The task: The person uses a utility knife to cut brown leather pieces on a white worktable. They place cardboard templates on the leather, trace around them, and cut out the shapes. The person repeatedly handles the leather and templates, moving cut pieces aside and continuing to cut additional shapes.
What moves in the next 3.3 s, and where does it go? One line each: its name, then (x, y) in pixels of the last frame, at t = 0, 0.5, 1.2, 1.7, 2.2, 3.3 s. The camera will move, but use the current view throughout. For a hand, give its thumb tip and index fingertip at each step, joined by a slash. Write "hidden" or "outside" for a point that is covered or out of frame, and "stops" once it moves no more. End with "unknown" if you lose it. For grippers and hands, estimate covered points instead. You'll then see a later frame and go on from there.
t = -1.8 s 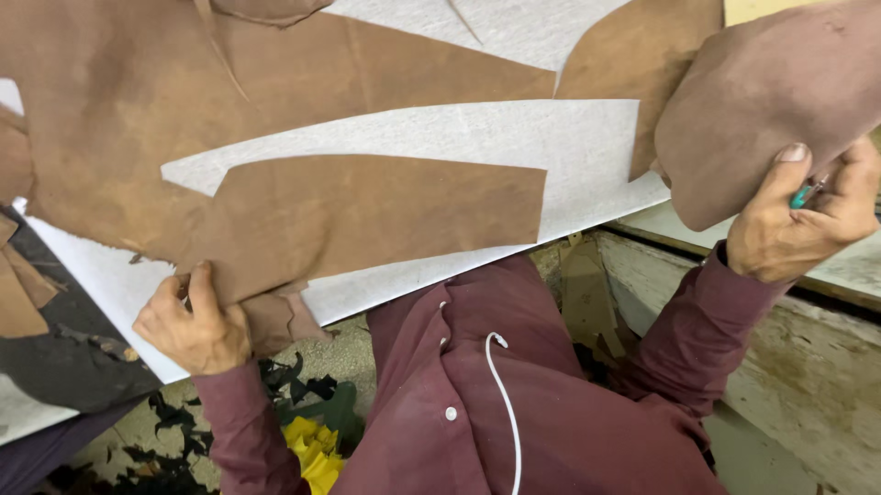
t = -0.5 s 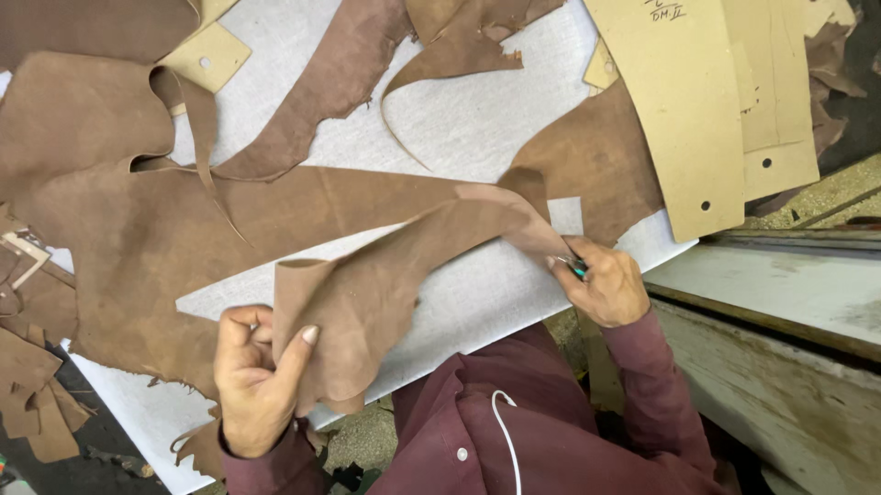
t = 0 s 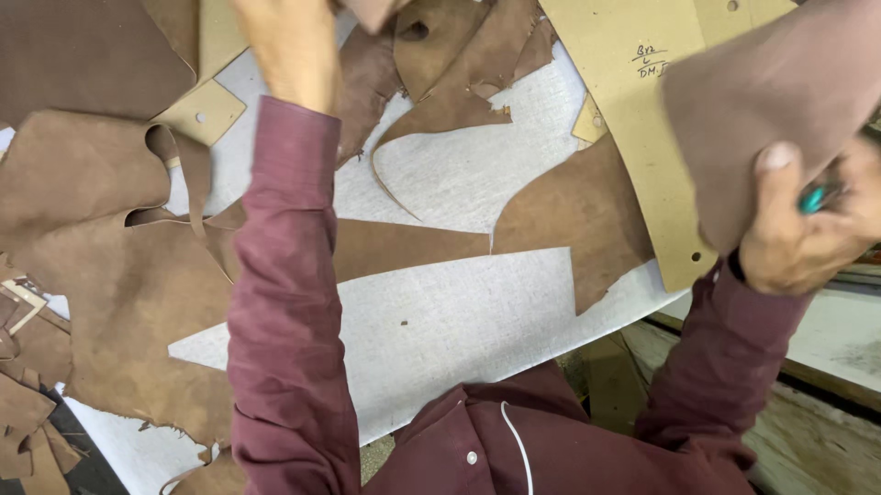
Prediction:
teal utility knife: (818, 199) (631, 213) (489, 223) (596, 264) (601, 275) (629, 273)
large irregular brown leather hide: (138, 289) (138, 289) (152, 298) (209, 348) (218, 345) (264, 338)
left hand: outside (351, 336)/(338, 317) (202, 404)/(187, 410) outside (279, 473)/(270, 437) (438, 338)/(379, 290)

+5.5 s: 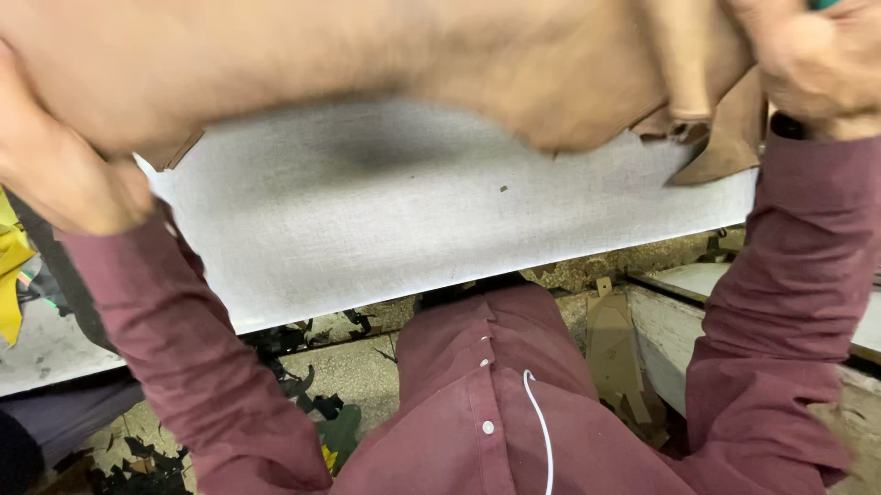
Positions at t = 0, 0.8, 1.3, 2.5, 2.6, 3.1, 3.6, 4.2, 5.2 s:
teal utility knife: (822, 4) (679, 110) (540, 214) (545, 223) (543, 221) (548, 227) (543, 229) (589, 236) (878, 127)
large irregular brown leather hide: (399, 48) (444, 159) (438, 157) (447, 145) (446, 145) (439, 157) (434, 158) (451, 141) (451, 141)
left hand: (90, 58)/(85, 91) (431, 219)/(367, 172) (526, 248)/(503, 169) (314, 147)/(239, 82) (318, 155)/(248, 90) (371, 231)/(311, 160) (397, 293)/(364, 210) (446, 211)/(395, 150) (462, 204)/(404, 144)
right hand: (681, 23)/(717, 22) (654, 116)/(685, 90) (544, 192)/(542, 166) (543, 203)/(552, 182) (545, 204)/(553, 183) (549, 203)/(556, 187) (545, 211)/(553, 192) (590, 219)/(599, 195) (815, 130)/outside

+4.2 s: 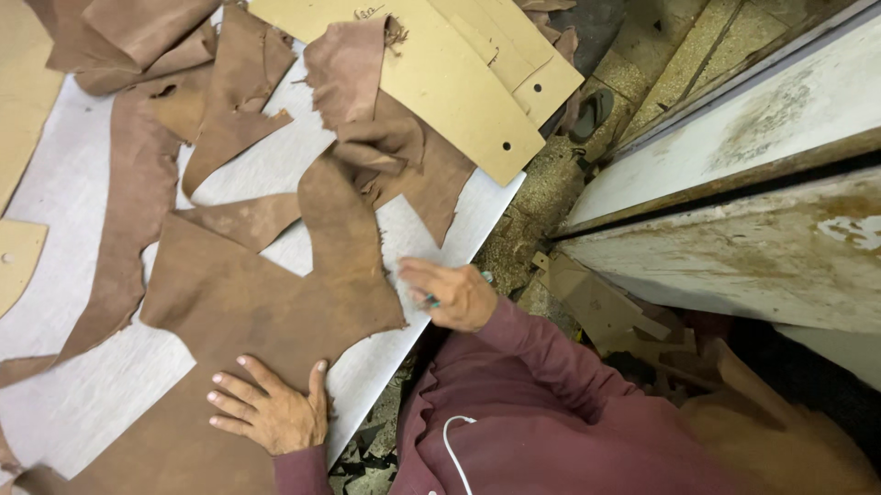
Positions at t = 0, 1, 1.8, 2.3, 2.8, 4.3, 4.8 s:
teal utility knife: (429, 298) (545, 63) outside hidden hidden (346, 387) (402, 361)
rectangular cardboard cuff template: hidden (516, 45) outside (420, 68) (352, 162) (218, 413) (235, 398)
left hand: (321, 367)/(240, 361) (325, 353)/(240, 353) (381, 330)/(291, 329) (418, 332)/(339, 333) (261, 444)/(196, 464) outside outside
right hand: (419, 286)/(409, 265) (513, 95)/(548, 57) (531, 50)/(552, 11) unknown

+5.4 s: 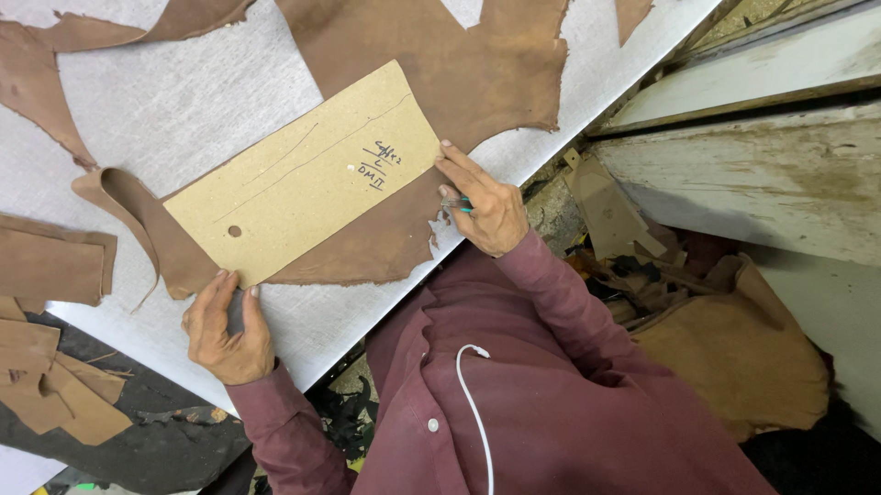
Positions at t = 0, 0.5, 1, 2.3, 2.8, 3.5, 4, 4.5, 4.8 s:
teal utility knife: (461, 205) (489, 201) (485, 202) (485, 199) (538, 179) (474, 180) (459, 241) (540, 162) (475, 152)
rectangular cardboard cuff template: (310, 176) (311, 180) (326, 173) (330, 164) (324, 167) (315, 169) (276, 211) (308, 181) (320, 169)
left hand: (251, 292)/(233, 277) (246, 288)/(225, 275) (260, 286)/(239, 276) (255, 277)/(243, 273) (224, 329)/(215, 323) (282, 250)/(242, 244) (280, 260)/(241, 251) (282, 257)/(245, 252) (251, 260)/(229, 245)
right hand: (447, 192)/(441, 160) (465, 200)/(449, 172) (473, 198)/(449, 175) (478, 195)/(463, 185) (524, 169)/(511, 146) (455, 177)/(443, 129) (401, 299)/(364, 289) (513, 161)/(512, 129) (482, 164)/(468, 140)

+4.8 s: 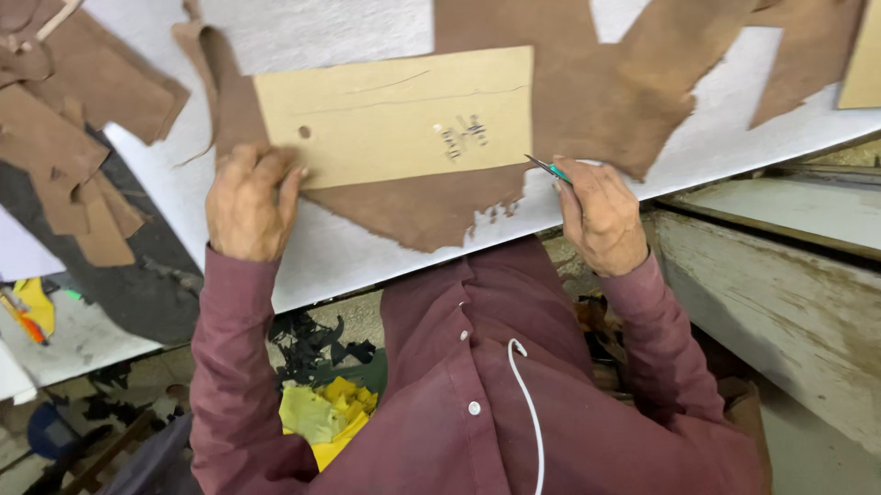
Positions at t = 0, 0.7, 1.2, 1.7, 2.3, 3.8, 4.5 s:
teal utility knife: (553, 170) (405, 202) (621, 169) (549, 107) (533, 159) (616, 59) (330, 186)
rectangular cardboard cuff template: (399, 117) (425, 123) (403, 123) (390, 118) (390, 127) (397, 131) (443, 123)
left hand: (299, 173)/(286, 150) (317, 146)/(392, 107) (307, 148)/(374, 109) (454, 142)/(482, 83) (458, 145)/(490, 89) (438, 248)/(405, 153) (379, 86)/(423, 79)
right hand: (554, 185)/(552, 156) (343, 211)/(331, 195) (606, 177)/(586, 160) (543, 108)/(551, 84) (534, 181)/(539, 153) (586, 71)/(565, 49) (331, 190)/(331, 163)

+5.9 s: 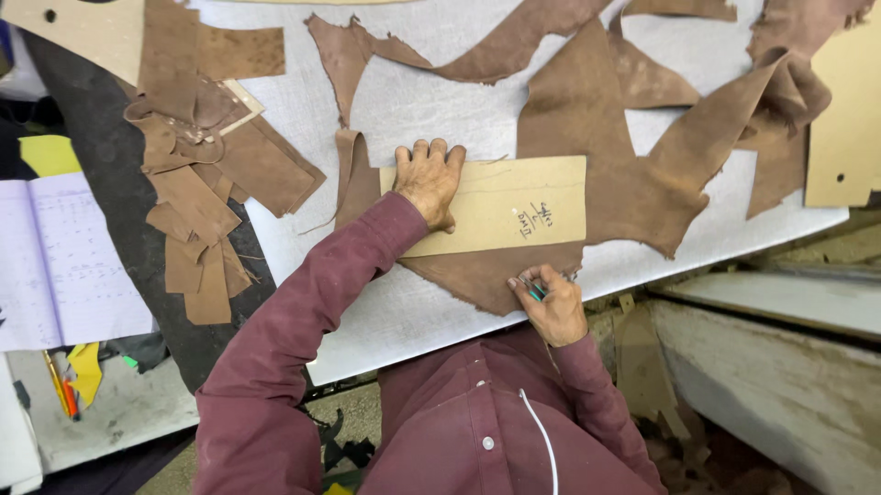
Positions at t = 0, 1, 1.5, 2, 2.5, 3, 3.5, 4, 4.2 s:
teal utility knife: (535, 290) (543, 286) (586, 320) (493, 299) (490, 300) (583, 303) (478, 324) (458, 337) (552, 331)
ragged triangular brown leather offcut: (482, 278) (507, 273) (502, 282) (489, 274) (504, 272) (498, 288) (507, 284) stops
right hand: (515, 282)/(527, 278) (523, 276)/(529, 273) (567, 313)/(582, 293) (510, 302)/(496, 287) (477, 313)/(464, 292) (551, 299)/(542, 286) (475, 325)/(481, 303) (460, 351)/(461, 328) (545, 323)/(553, 308)

